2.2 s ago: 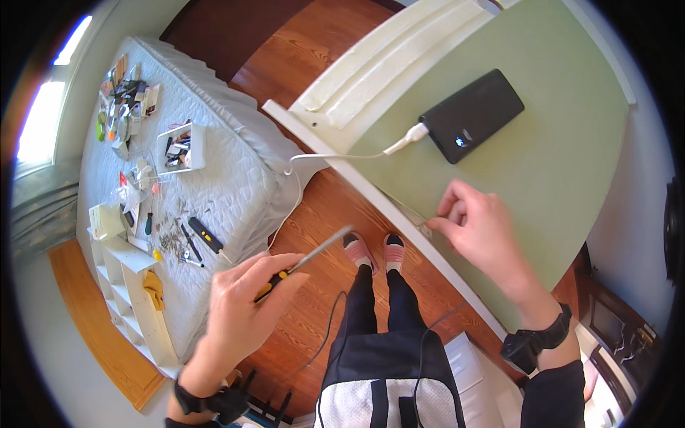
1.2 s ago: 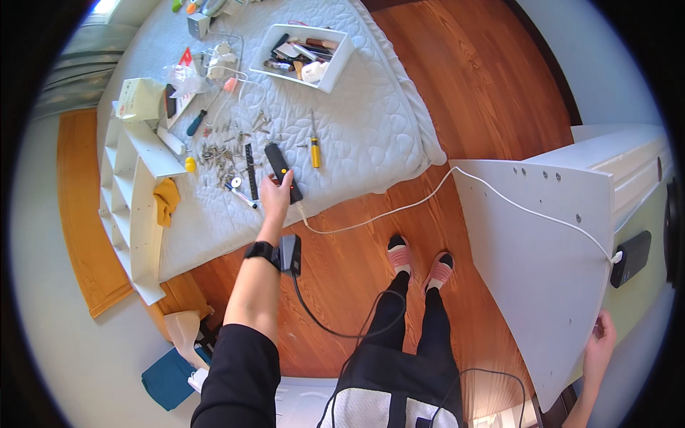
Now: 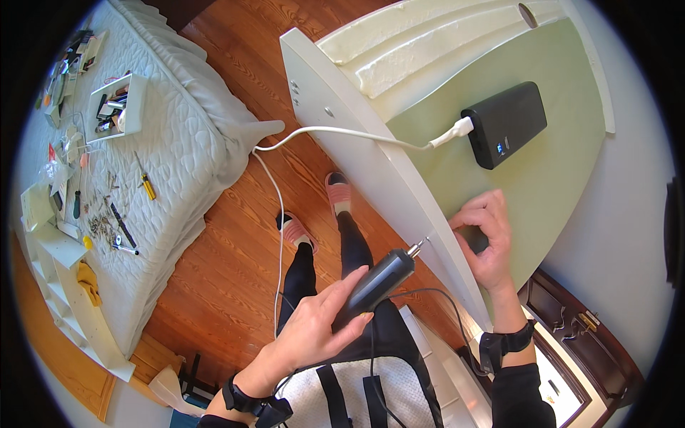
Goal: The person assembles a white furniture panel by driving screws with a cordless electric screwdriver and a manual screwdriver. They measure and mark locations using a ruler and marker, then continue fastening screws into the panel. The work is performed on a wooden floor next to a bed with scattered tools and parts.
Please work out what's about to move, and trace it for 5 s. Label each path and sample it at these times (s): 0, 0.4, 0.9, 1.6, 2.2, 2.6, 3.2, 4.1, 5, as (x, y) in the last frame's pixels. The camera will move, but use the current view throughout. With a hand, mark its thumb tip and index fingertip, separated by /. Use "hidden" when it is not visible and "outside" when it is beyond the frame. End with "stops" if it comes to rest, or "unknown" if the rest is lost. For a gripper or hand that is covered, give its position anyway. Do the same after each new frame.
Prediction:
black electric screwdriver: (375, 288) (376, 287) (381, 282) (371, 305) (383, 287) (383, 284) (388, 282) (387, 284) (359, 292)
left hand: (368, 319)/(363, 268) (362, 318)/(363, 268) (363, 321)/(362, 269) (361, 327)/(379, 281) (370, 327)/(369, 277) (370, 327)/(367, 272) (361, 332)/(355, 279) (358, 335)/(351, 278) (357, 329)/(348, 281)
right hand: (450, 233)/(453, 226) (453, 233)/(454, 226) (451, 235)/(453, 227) (454, 233)/(455, 225) (451, 235)/(453, 227) (451, 236)/(452, 228) (447, 237)/(455, 228) (444, 240)/(452, 231) (435, 322)/(438, 294)

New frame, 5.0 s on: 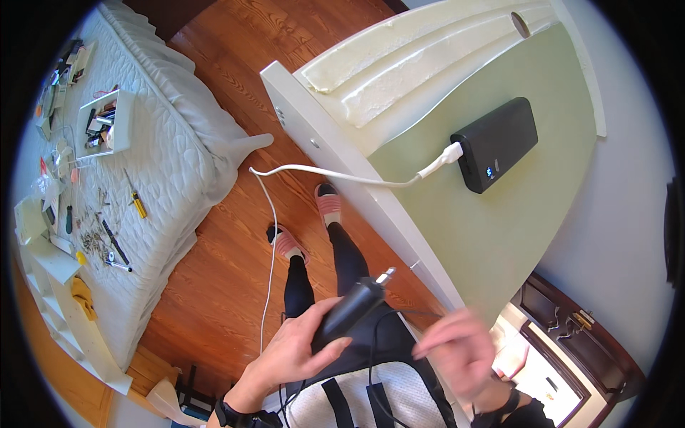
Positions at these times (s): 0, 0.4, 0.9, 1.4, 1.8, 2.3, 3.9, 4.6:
black electric screwdriver: (348, 312) (363, 317) (342, 322) (340, 321) (345, 324) (340, 322) (354, 322) (361, 323)
right hand: (422, 338)/(424, 312) (423, 267)/(398, 253) (417, 278)/(397, 258) (416, 278)/(394, 261) (417, 278)/(396, 260) (416, 277)/(395, 261) (423, 273)/(394, 253) (424, 270)/(400, 249)

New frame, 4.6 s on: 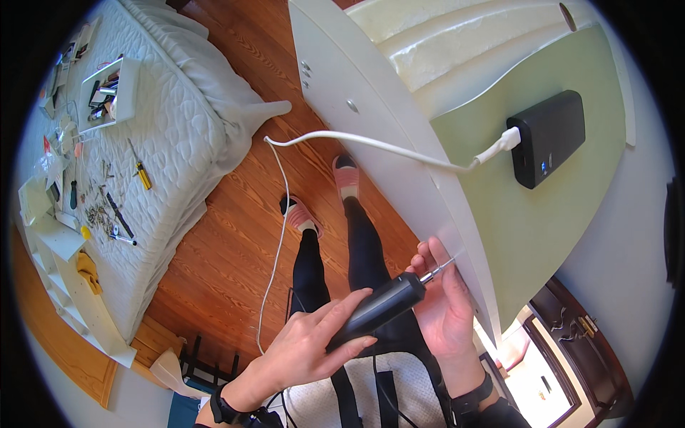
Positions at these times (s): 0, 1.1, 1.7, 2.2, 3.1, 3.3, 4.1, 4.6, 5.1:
black electric screwdriver: (376, 309) (372, 314) (298, 319) (190, 249) (158, 161) stops
black ruler: (120, 215) (120, 215) (120, 215) (120, 215) (120, 215) (124, 211) (432, 276) (463, 263) (485, 270)
left hand: (372, 344)/(366, 288) (366, 350)/(357, 297) (319, 343)/(299, 328) (199, 240)/(206, 248) (131, 202)/(125, 205) (134, 218)/(129, 224) (433, 289)/(433, 285) (467, 274)/(473, 269) (488, 292)/(475, 264)
right hand: (456, 265)/(430, 237) (443, 270)/(429, 266) (402, 367)/(407, 358) (470, 280)/(474, 255) (500, 260)/(515, 237) (516, 256)/(538, 219) (483, 253)/(491, 224) (468, 250)/(513, 191) (473, 244)/(506, 202)

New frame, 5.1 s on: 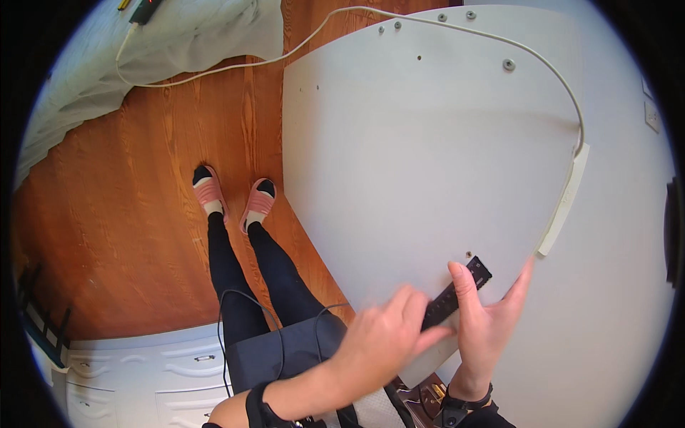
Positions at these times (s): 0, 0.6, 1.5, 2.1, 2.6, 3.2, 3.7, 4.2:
yellow-handled manual screwdriver: (124, 4) (124, 4) (124, 4) (124, 4) (228, 158) (445, 285) (445, 291) (363, 259)
black ruler: (452, 297) (460, 309) (467, 297) (473, 300) (466, 305) (464, 310) (469, 306) (471, 309)
left hand: (434, 325)/(429, 293) (439, 347)/(453, 304) (148, 146)/(147, 132) outside (223, 139)/(233, 86) (412, 315)/(431, 277) (424, 318)/(443, 280) (351, 277)/(355, 252)
right hand: (456, 266)/(496, 237) (473, 286)/(510, 252) (472, 277)/(507, 244) (479, 276)/(503, 257) (477, 282)/(509, 253) (479, 281)/(517, 246) (486, 275)/(520, 244) (486, 282)/(519, 247)

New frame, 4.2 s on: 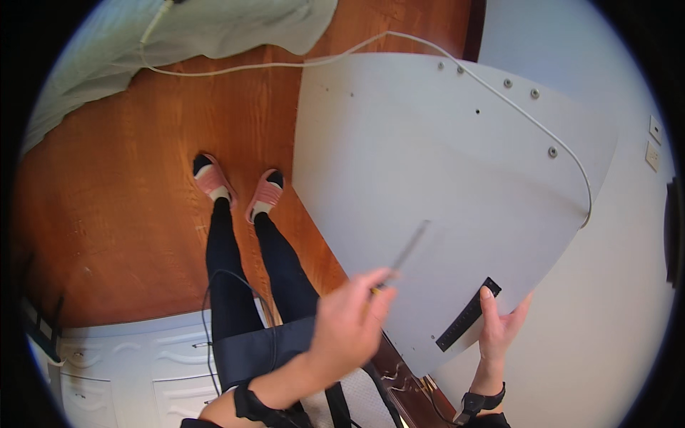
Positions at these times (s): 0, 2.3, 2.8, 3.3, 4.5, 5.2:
right hand: (483, 295)/(513, 268) (480, 295)/(516, 267) (481, 299)/(518, 270) (476, 291)/(510, 262) (499, 270)/(533, 238) (508, 265)/(541, 234)

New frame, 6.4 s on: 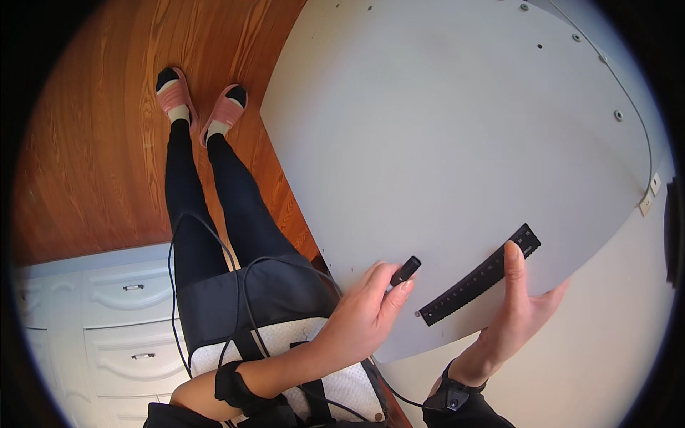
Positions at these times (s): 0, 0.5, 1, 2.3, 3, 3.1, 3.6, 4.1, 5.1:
black ruler: (481, 278) (481, 280) (486, 280) (470, 279) (457, 293) (459, 292) (471, 291) stops
white marker with black cap: (394, 281) (439, 265) (462, 256) (182, 274) hidden hidden (462, 266) (475, 261) (465, 270)
left hand: (415, 287)/(413, 276) (451, 275)/(451, 248) (464, 266)/(470, 241) (255, 313)/(222, 299) unknown
right hand: (517, 243)/(550, 226) (513, 247)/(545, 231) (517, 253)/(550, 233) (503, 254)/(544, 237) (482, 271)/(520, 251) (483, 272)/(519, 255) (490, 274)/(524, 255) stops

